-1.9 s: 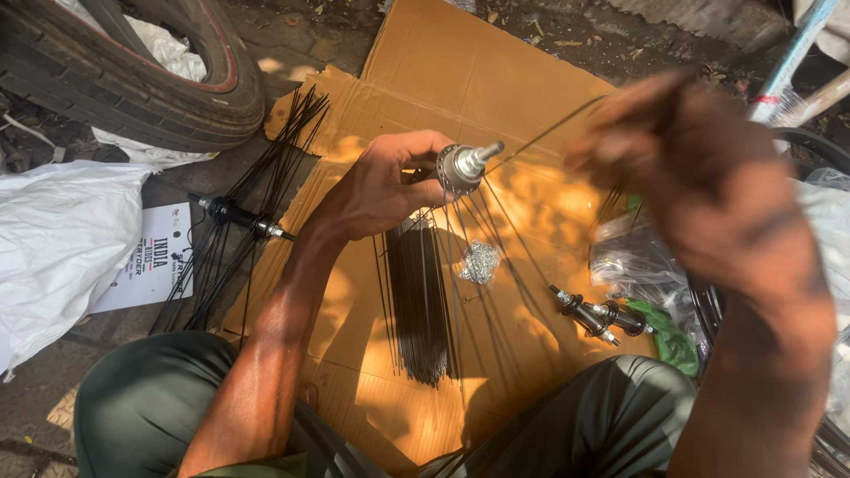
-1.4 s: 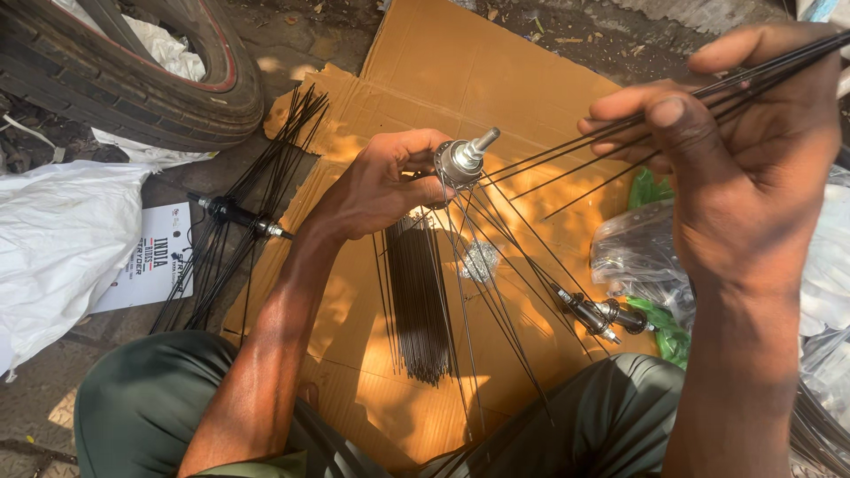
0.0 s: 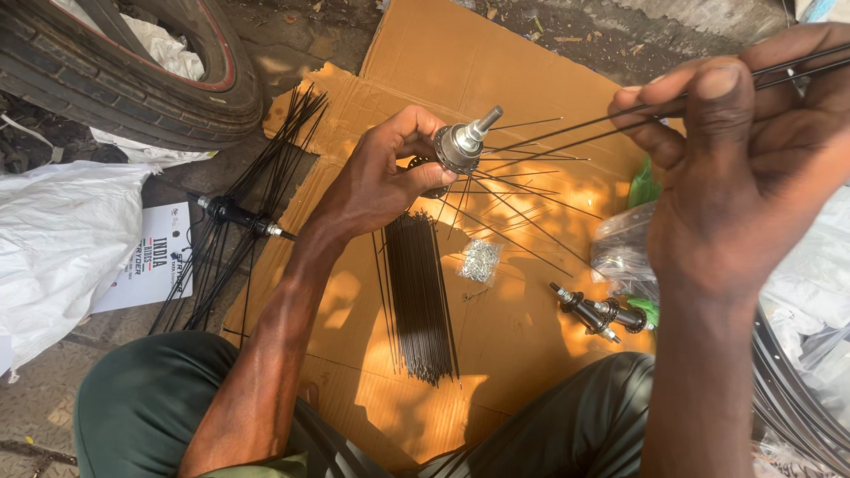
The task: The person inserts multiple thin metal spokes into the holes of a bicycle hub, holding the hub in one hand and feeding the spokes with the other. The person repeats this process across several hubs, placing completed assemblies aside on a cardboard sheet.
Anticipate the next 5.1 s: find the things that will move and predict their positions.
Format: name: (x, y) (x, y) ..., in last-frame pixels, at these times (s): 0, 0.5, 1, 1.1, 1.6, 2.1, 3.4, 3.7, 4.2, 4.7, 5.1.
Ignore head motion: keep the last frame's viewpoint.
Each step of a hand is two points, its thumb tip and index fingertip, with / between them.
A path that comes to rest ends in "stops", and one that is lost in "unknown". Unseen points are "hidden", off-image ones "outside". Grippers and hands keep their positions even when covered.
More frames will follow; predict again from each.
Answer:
black bicycle hub with silver axle: (452, 151) (459, 157) (469, 165) (469, 160) (431, 108) (417, 96) (450, 123) stops
small bunch of black spokes: (677, 106) (665, 109) (616, 107) (591, 93) hidden hidden hidden hidden hidden hidden hidden
small bunch of black spokes: hidden hidden hidden hidden (446, 294) (482, 295) (631, 130) (603, 136) (635, 130) (587, 135) (680, 111)
left hand: (450, 174)/(444, 154) (457, 184)/(456, 154) (460, 190)/(463, 162) (459, 188)/(462, 161) (428, 137)/(424, 102) (418, 127)/(409, 90) (446, 155)/(439, 120) (442, 151)/(436, 115) (442, 155)/(434, 118) (443, 157)/(439, 119) (430, 146)/(444, 112)
right hand: (717, 86)/(741, 77) (662, 93)/(694, 91) (609, 75)/(632, 67) (527, 145)/(565, 98) (436, 279)/(452, 274) (484, 274)/(483, 262) (535, 136)/(558, 122) (559, 129)/(572, 104) (587, 118)/(630, 91) (558, 120)/(580, 97) (699, 88)/(721, 72)

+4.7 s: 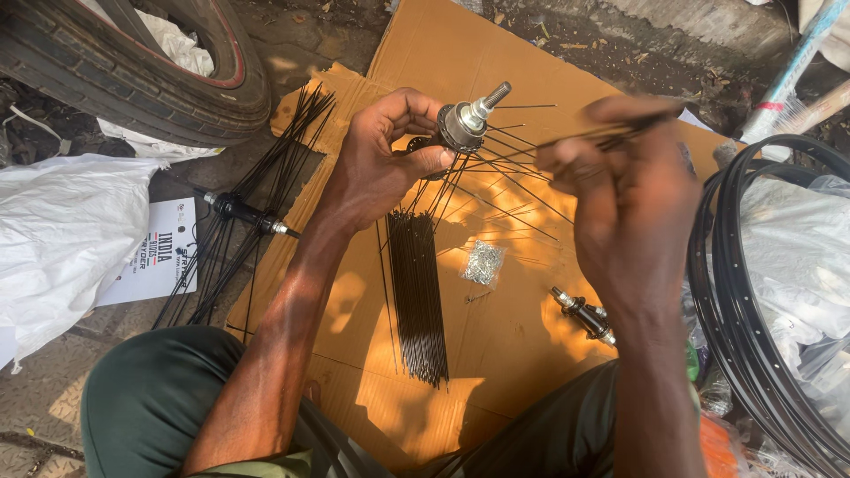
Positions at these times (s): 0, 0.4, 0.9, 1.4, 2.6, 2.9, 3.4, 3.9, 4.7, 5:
black bicycle hub with silver axle: (456, 131) (452, 128) (464, 133) (469, 136) (491, 164) (574, 247) (507, 300) (430, 199) (423, 177) (431, 172)
small bunch of black spokes: (598, 141) (692, 120) (643, 121) (650, 125) hidden hidden hidden hidden hidden hidden
small bunch of black spokes: hidden hidden hidden hidden hidden hidden hidden hidden (510, 230) (498, 245)
left hand: (451, 160)/(448, 122) (438, 148)/(453, 115) (441, 148)/(471, 123) (450, 147)/(476, 126) (471, 167)/(497, 137) (562, 279)/(607, 238) (558, 207)/(563, 236) (424, 104)/(409, 103) (338, 99)/(414, 125) (328, 91)/(415, 107)
right hand: (568, 126)/(592, 103) (712, 97)/(734, 83) (577, 129)/(599, 111) (573, 134)/(592, 116) (462, 295)/(423, 260) (445, 248)/(450, 227) (487, 151)/(483, 142) (418, 266)/(438, 251) (500, 220)/(504, 215) (483, 237)/(488, 229)

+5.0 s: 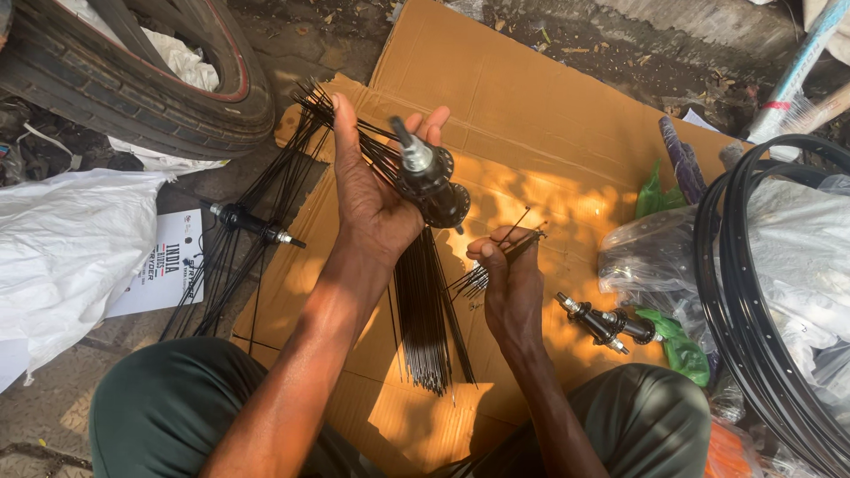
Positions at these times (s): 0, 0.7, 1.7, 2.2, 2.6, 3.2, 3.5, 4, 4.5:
black bicycle hub with silver axle: (433, 185) (435, 174) (442, 196) (445, 201) (442, 199) (427, 210) (425, 218) (430, 220) (433, 218)
small bunch of black spokes: (502, 255) (595, 206) (653, 193) (644, 179) (602, 177) (506, 262) (658, 175) (634, 179) (634, 182)
left hand: (330, 108)/(416, 120) (353, 105)/(367, 113) (367, 100)/(384, 112) (376, 106)/(391, 118) (372, 102)/(385, 117) (371, 91)/(401, 118) (385, 98)/(412, 127) (390, 101)/(418, 130) (389, 104)/(403, 125)
right hand: (487, 248)/(491, 240) (544, 223)/(559, 198) (591, 195)/(615, 177) (578, 192)/(601, 173) (553, 199)/(565, 179) (483, 272)/(485, 259) (606, 178)/(636, 150) (565, 190)/(590, 166) (568, 189)/(592, 169)

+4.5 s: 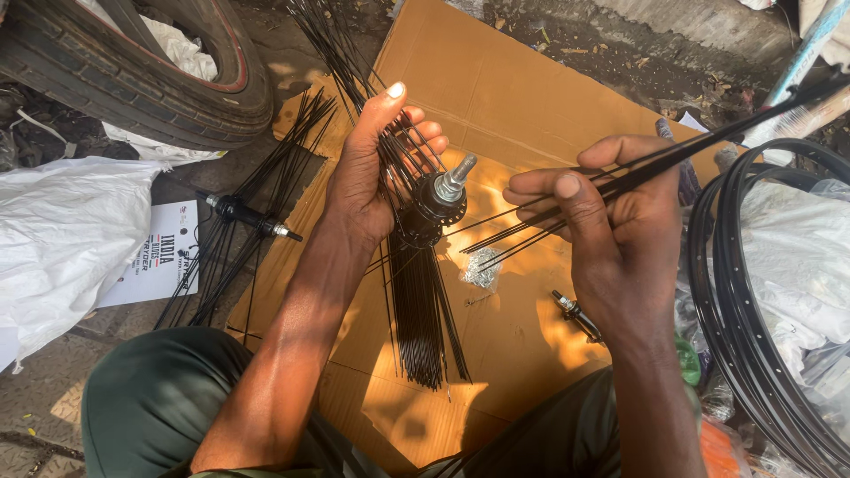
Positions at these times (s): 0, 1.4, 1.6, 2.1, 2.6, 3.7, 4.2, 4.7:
black bicycle hub with silver axle: (434, 207) (435, 215) (433, 209) (440, 200) (438, 185) (447, 183) (446, 203) (426, 172)
small bunch of black spokes: (637, 173) (614, 146) (665, 134) (574, 185) (649, 132) hidden hidden hidden
left hand: (392, 91)/(405, 113) (401, 99)/(417, 118) (394, 97)/(411, 114) (385, 91)/(402, 108) (365, 88)/(382, 101) (378, 75)/(392, 85) (456, 61)/(445, 67) (333, 29)/outside
right hand: (572, 179)/(596, 159) (570, 154)/(576, 124) (626, 128)/(649, 103) (544, 198)/(541, 186) (626, 116)/(660, 107) (466, 247)/(468, 227) (410, 296)/(398, 274) (493, 259)/(501, 239)

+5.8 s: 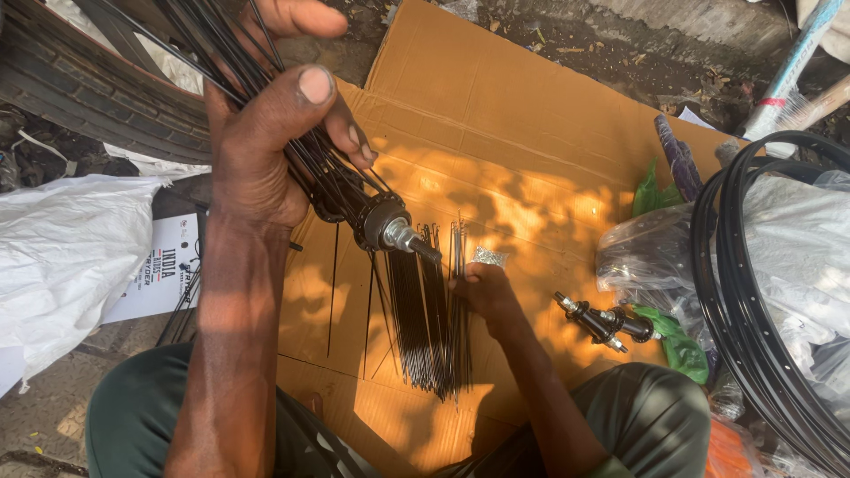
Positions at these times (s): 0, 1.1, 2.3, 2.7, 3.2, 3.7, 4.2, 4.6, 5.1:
black bicycle hub with silver axle: (361, 210) (421, 217) (425, 211) (425, 208) (431, 210) (432, 210) (433, 195) stops
small bunch of black spokes: (458, 295) (548, 237) (651, 107) (653, 126) (656, 131) (596, 178) (632, 168) (612, 190) (589, 192)
left hand: (321, 79)/(326, 41) (356, 94)/(383, 96) (349, 104)/(371, 107) (349, 103)/(373, 111) (356, 105)/(378, 111) (352, 104)/(376, 108) (339, 101)/(365, 111) stops
right hand: (449, 280)/(462, 285) (521, 241)/(522, 229) (593, 118)/(607, 81) (590, 146)/(614, 118) (588, 148)/(607, 136) (553, 173)/(545, 160) (564, 183)/(586, 155) (534, 206)/(553, 187) (509, 213)/(522, 196)

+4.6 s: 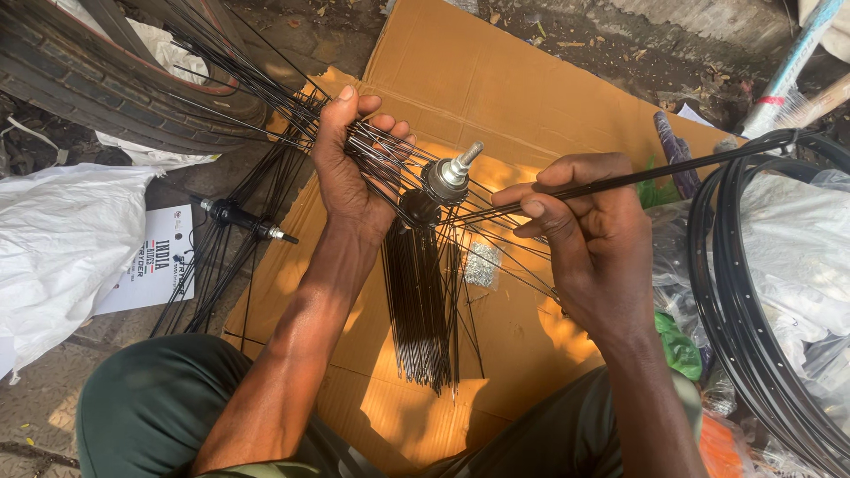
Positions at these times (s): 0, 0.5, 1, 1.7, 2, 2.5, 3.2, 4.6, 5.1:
black bicycle hub with silver axle: (436, 190) (437, 191) (439, 191) (441, 199) (443, 201) (423, 221) (424, 208) (417, 215) (415, 211)
small bunch of black spokes: (614, 183) (591, 185) (560, 188) (633, 180) (637, 161) hidden hidden hidden hidden
pair of black spokes: (473, 312) (473, 312) (473, 312) (473, 312) (473, 312) hidden hidden (608, 174) (606, 175)
left hand: (343, 92)/(368, 103) (342, 94)/(370, 105) (346, 96)/(370, 106) (355, 94)/(379, 95) (361, 96)/(385, 97) (357, 96)/(387, 74) (359, 86)/(382, 92) (361, 87)/(394, 98) (356, 84)/(387, 95)
right hand: (536, 199)/(555, 180) (511, 206)/(524, 189) (494, 216)/(506, 192) (599, 154)/(619, 144) (566, 154)/(594, 140) (506, 239)/(494, 229) (503, 237)/(502, 225) (585, 179)/(594, 166) (584, 181)/(591, 165)

